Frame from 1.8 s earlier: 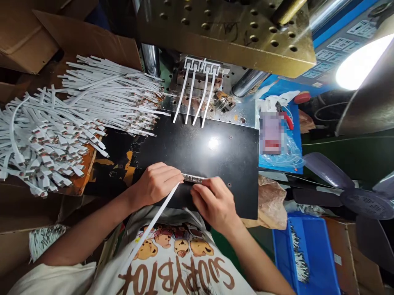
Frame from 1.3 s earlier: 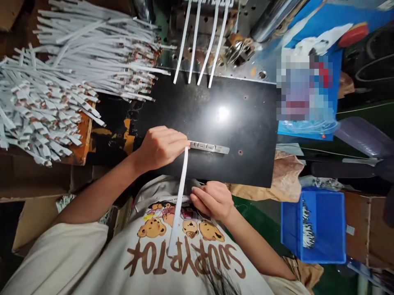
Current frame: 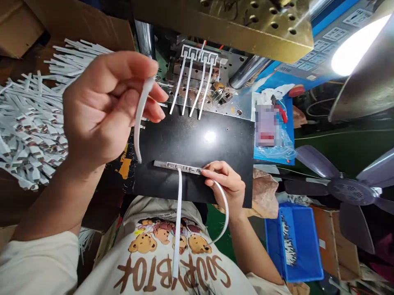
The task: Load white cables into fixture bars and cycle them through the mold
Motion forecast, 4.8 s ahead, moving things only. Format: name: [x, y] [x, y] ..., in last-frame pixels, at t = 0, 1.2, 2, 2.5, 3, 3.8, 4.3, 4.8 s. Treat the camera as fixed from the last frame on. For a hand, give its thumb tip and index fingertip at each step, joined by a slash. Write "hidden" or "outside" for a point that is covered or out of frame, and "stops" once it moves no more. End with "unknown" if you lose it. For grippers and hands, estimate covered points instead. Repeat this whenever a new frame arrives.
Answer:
metal fixture bar: [180, 167] [186, 166] [184, 166] [184, 167] [184, 167] [138, 138] [183, 95] hidden
metal fixture bar: [201, 56] [201, 56] [201, 56] [202, 66] [204, 76] [205, 163] [173, 165] [173, 165]
set of white cables: [192, 88] [192, 88] [192, 88] [189, 94] [193, 116] [224, 202] [181, 198] [181, 198]
set of white cables: [179, 217] [179, 210] [180, 209] [185, 194] [185, 194] [112, 195] [167, 139] [189, 94]
white plastic runner: [201, 51] [201, 51] [201, 51] [202, 62] [204, 74] [209, 161] [172, 162] [172, 162]
left hand: [151, 98]/[157, 76] [170, 166]/[173, 167] [168, 166]/[174, 163] [182, 50]/[187, 32] [177, 77]/[187, 65] [104, 135]/[115, 132] [160, 82]/[165, 80] unknown
right hand: [205, 179]/[201, 173] [174, 111]/[173, 115] [202, 173]/[197, 173] [218, 55]/[214, 49] [231, 86]/[222, 79] [231, 171]/[222, 162] [208, 104]/[202, 87] [222, 54]/[224, 41]

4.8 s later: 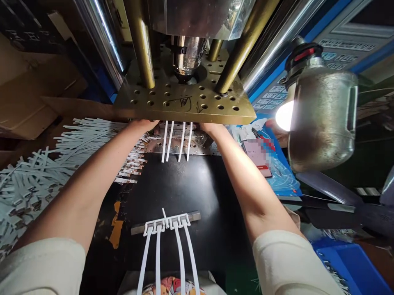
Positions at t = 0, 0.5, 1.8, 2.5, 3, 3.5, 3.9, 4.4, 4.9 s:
metal fixture bar: [166, 223] [166, 223] [166, 223] [166, 223] [166, 223] [180, 214] [179, 214] [176, 222] [167, 231]
set of white cables: [169, 262] [169, 262] [169, 262] [169, 262] [169, 262] outside outside [180, 293] [24, 233]
white plastic runner: [166, 219] [166, 219] [166, 219] [166, 219] [166, 219] [171, 190] [291, 227] hidden hidden
right hand: [197, 111]/[197, 102] [190, 120]/[185, 118] [245, 256]/[219, 236] [238, 252]/[218, 238] [207, 248]/[199, 226] [182, 173]/[177, 178] [307, 223]/[298, 216] [194, 234]/[180, 235] [130, 200]/[133, 202]

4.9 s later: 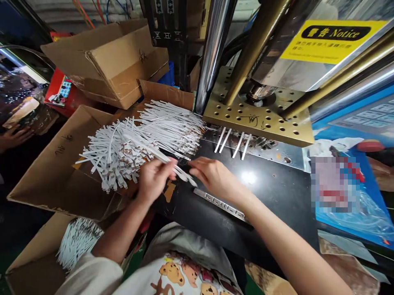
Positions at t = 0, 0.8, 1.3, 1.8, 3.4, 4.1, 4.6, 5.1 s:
metal fixture bar: hidden hidden hidden hidden hidden [253, 113] [257, 122] [261, 130]
set of white cables: [233, 143] [233, 143] [233, 143] [233, 143] [233, 143] [233, 143] [233, 138] [254, 166]
set of white cables: hidden [213, 170] [239, 255] [240, 260] [263, 263] [230, 252] [234, 236] [234, 236]
white plastic runner: hidden hidden hidden hidden hidden [254, 111] [258, 120] [263, 128]
left hand: [175, 161]/[174, 164] [225, 207]/[225, 194] [219, 205]/[225, 206] [223, 208]/[225, 211] [202, 170]/[207, 168] [209, 199]/[209, 202] [231, 104]/[239, 96] [221, 136]/[231, 127]
right hand: [192, 170]/[191, 173] [231, 200]/[227, 201] [239, 217]/[234, 213] [243, 210]/[228, 208] [244, 217]/[237, 215] [245, 211]/[235, 210] unknown

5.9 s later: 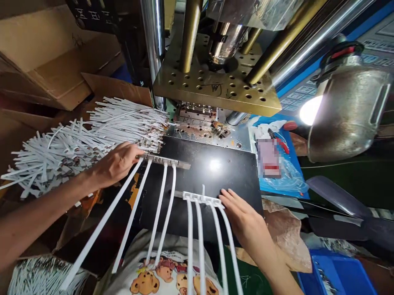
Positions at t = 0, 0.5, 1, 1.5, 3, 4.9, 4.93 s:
metal fixture bar: [201, 198] [178, 198] [178, 198] [178, 198] [178, 198] [195, 195] [193, 195]
set of white cables: [211, 246] [180, 236] [180, 236] [180, 236] [180, 236] [196, 253] [200, 253]
set of white cables: [140, 215] [195, 134] [195, 132] [195, 130] [193, 135] stops
white plastic runner: [203, 196] [179, 194] [179, 194] [179, 194] [179, 194] hidden hidden
left hand: [135, 158]/[143, 157] [175, 114]/[184, 109] unknown
right hand: [232, 209]/[217, 195] [220, 114]/[213, 108] unknown

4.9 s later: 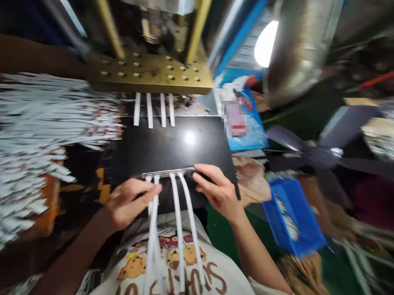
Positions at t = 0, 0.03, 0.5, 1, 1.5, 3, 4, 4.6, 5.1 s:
metal fixture bar: [169, 173] [164, 174] [141, 191] [141, 191] [141, 191] [141, 191] [156, 180] [161, 175] [162, 178]
set of white cables: [171, 229] [172, 231] [92, 159] hidden hidden hidden hidden hidden hidden
set of white cables: hidden hidden hidden hidden [107, 183] [179, 216] [166, 234] [169, 233] [163, 213]
right hand: [203, 181]/[195, 173] [195, 185]/[186, 179] [147, 169]/[142, 174] [105, 138]/[110, 141] [157, 188]/[156, 192] [142, 146]/[136, 150] [179, 184]/[174, 183] [177, 181]/[171, 182] [181, 73]/[176, 72]

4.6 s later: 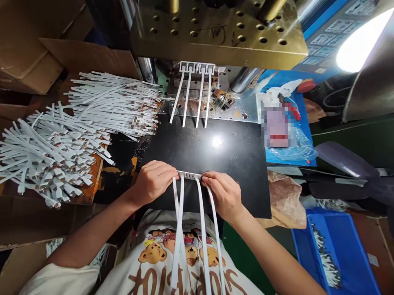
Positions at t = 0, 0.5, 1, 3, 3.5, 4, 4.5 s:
set of white cables: [193, 100] [192, 104] [196, 112] [204, 219] stops
set of white cables: [195, 234] [191, 212] [191, 212] [193, 109] [193, 105] stops
left hand: [176, 178]/[177, 180] [172, 93]/[182, 86] unknown
right hand: [206, 185]/[200, 185] [224, 77]/[218, 76] [228, 75]/[223, 66] [216, 78]/[209, 78] [214, 111]/[207, 102] [247, 208]/[233, 192] [252, 208]/[233, 190]

